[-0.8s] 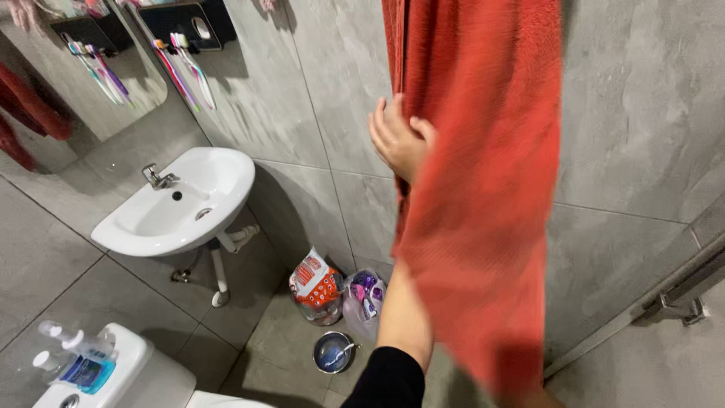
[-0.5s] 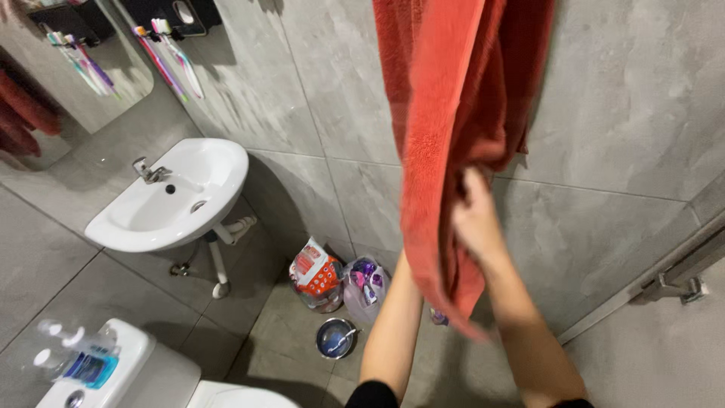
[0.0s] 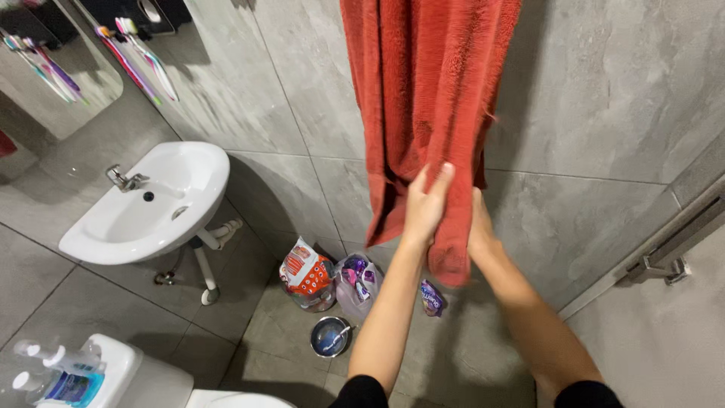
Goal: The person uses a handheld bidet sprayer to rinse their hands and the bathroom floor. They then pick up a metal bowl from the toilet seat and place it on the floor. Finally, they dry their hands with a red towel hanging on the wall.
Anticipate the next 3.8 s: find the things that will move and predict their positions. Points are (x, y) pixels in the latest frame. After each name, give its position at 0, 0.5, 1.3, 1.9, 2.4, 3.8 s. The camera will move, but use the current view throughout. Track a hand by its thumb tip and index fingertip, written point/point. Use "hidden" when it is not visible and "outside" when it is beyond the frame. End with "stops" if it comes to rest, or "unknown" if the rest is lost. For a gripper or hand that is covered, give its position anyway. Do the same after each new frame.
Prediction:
red towel: (431, 119) (477, 141) (437, 141) (434, 113) (480, 152) (434, 120)
left hand: (446, 168)/(444, 161) (430, 181)/(449, 173) (364, 121)/(374, 93) (440, 136)/(456, 112) (462, 141)/(467, 115) (442, 150)/(467, 135)
right hand: (459, 176)/(444, 172) (421, 124)/(390, 102) (418, 137)/(430, 113) (457, 158)/(478, 118) (414, 42)/(411, 28) (452, 176)/(451, 141)

